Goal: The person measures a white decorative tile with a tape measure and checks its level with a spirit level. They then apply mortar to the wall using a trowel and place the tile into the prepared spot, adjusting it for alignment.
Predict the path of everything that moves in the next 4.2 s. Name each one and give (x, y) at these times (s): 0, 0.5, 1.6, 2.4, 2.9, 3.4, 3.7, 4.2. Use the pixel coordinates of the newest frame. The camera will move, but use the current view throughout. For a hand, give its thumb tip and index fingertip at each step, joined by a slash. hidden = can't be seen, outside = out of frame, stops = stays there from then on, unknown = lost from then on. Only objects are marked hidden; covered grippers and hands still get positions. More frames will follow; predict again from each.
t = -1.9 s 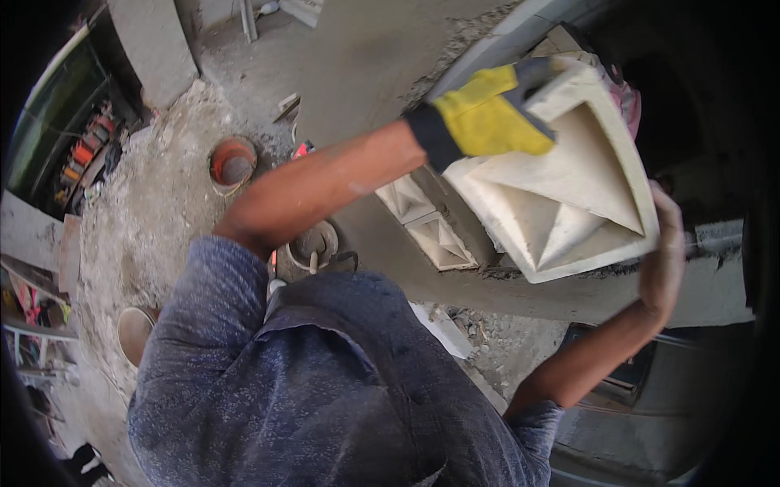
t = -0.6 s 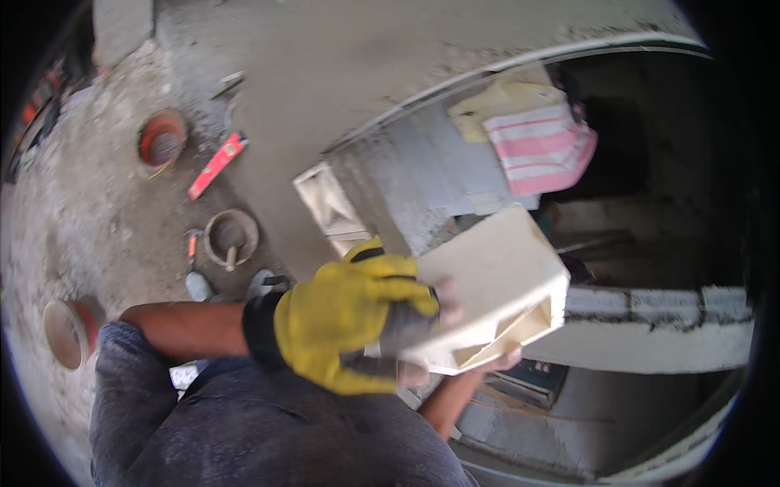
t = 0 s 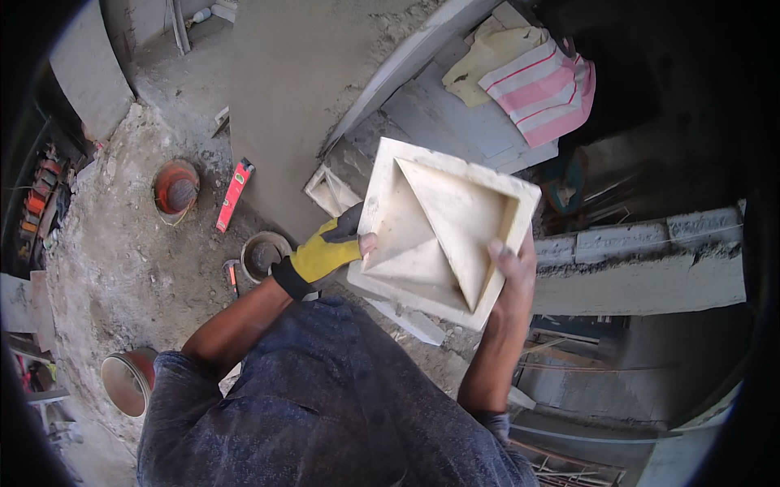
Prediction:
white decorative tile block: (444, 231) (444, 212) (509, 254) (429, 174) (398, 160) (396, 159) (401, 162) (394, 162)
left hand: (377, 244)/(381, 208) (378, 217)/(409, 213) (487, 201)/(512, 88) (385, 209)/(378, 203) (402, 184)/(364, 176) (402, 179)/(357, 174) stops
right hand: (495, 250)/(508, 204) (480, 213)/(504, 143) (594, 288)/(594, 131) (442, 168)/(459, 116) (404, 159)/(410, 107) (397, 156)/(404, 105) (401, 158)/(407, 109) (395, 157)/(400, 109)

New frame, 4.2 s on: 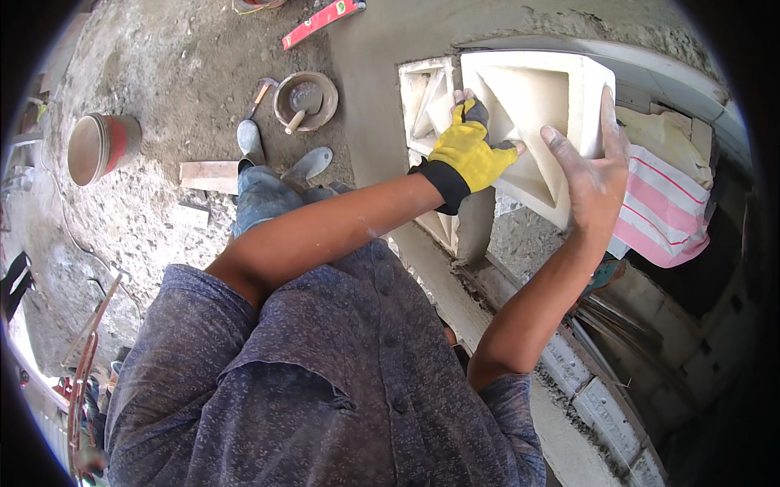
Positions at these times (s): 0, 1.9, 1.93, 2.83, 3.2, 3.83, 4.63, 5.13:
white decorative tile block: (534, 131) (529, 121) (527, 119) (539, 132) (546, 133) (542, 128) (531, 126) (532, 116)
left hand: (522, 155)/(468, 100) (466, 90)/(450, 80) (467, 89)/(449, 80) (468, 100)/(449, 81) (467, 102)/(449, 79) (479, 106)/(471, 109) (481, 178)/(482, 164) (440, 101)/(438, 102)
right hand: (552, 133)/(600, 96) (542, 133)/(596, 94) (541, 132)/(597, 91) (553, 152)/(605, 99) (547, 156)/(606, 104) (541, 143)/(608, 120) (538, 128)/(612, 105) (610, 225)/(614, 205)

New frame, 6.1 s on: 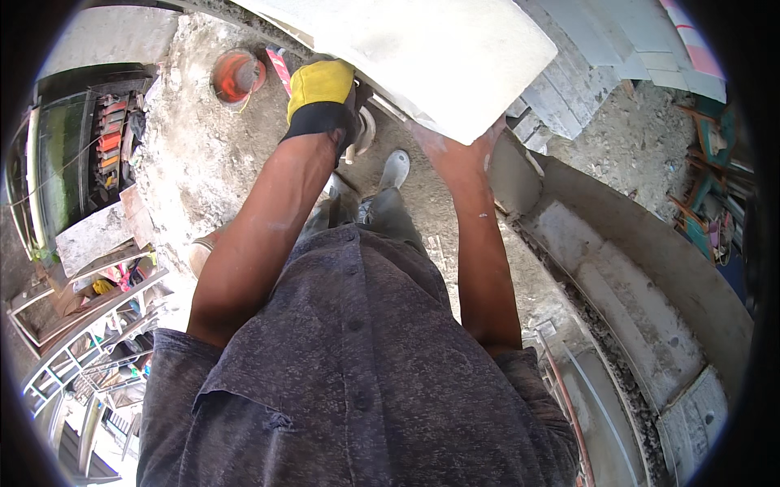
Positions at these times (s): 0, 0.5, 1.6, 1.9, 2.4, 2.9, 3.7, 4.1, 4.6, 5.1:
white decorative tile block: (420, 55) (415, 53) (437, 43) (438, 41) (427, 41) (424, 34) (417, 18) (427, 19) (403, 29) (397, 36)
left hand: (362, 88)/(351, 72) (355, 76)/(356, 74) (354, 70)/(353, 69) (358, 90)/(358, 82) (355, 89)/(351, 79) (357, 89)/(356, 80) (383, 64)/(401, 74) (457, 113)/(463, 115) (334, 159)/(332, 165) (308, 214)/(311, 217)
right hand: (410, 115)/(477, 73) (413, 113)/(460, 74) (419, 128)/(436, 95) (415, 129)/(437, 91) (411, 127)/(439, 86) (425, 141)/(454, 92) (399, 90)/(402, 15) (409, 87)/(406, 6) (407, 93)/outside (396, 115)/(431, 10)

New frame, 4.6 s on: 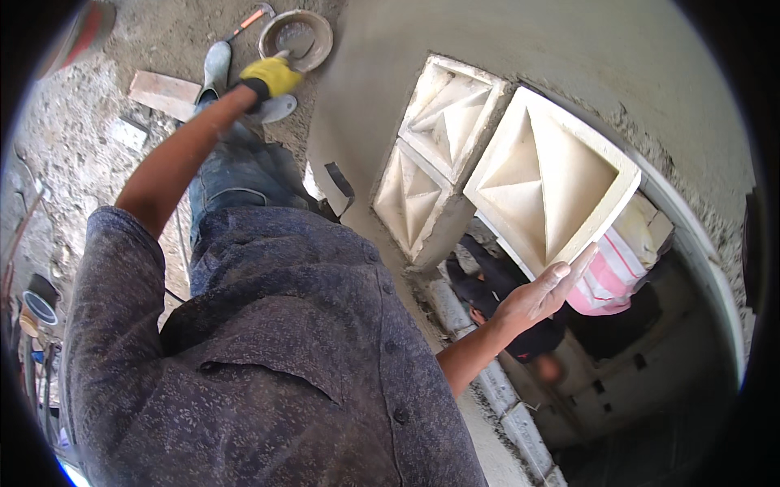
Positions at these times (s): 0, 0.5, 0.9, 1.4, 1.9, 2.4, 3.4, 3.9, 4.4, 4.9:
yellow tape measure: hidden hidden hidden hidden (209, 169) (209, 169) (215, 138) (216, 132) (214, 115) (247, 69)
left hand: (304, 72)/(285, 69) (189, 76)/(185, 81) (330, 11)/(317, 3) outside unknown
right hand: (571, 268)/(592, 246) (566, 271)/(590, 249) (524, 304)/(550, 264) (490, 86)/(465, 42) unknown

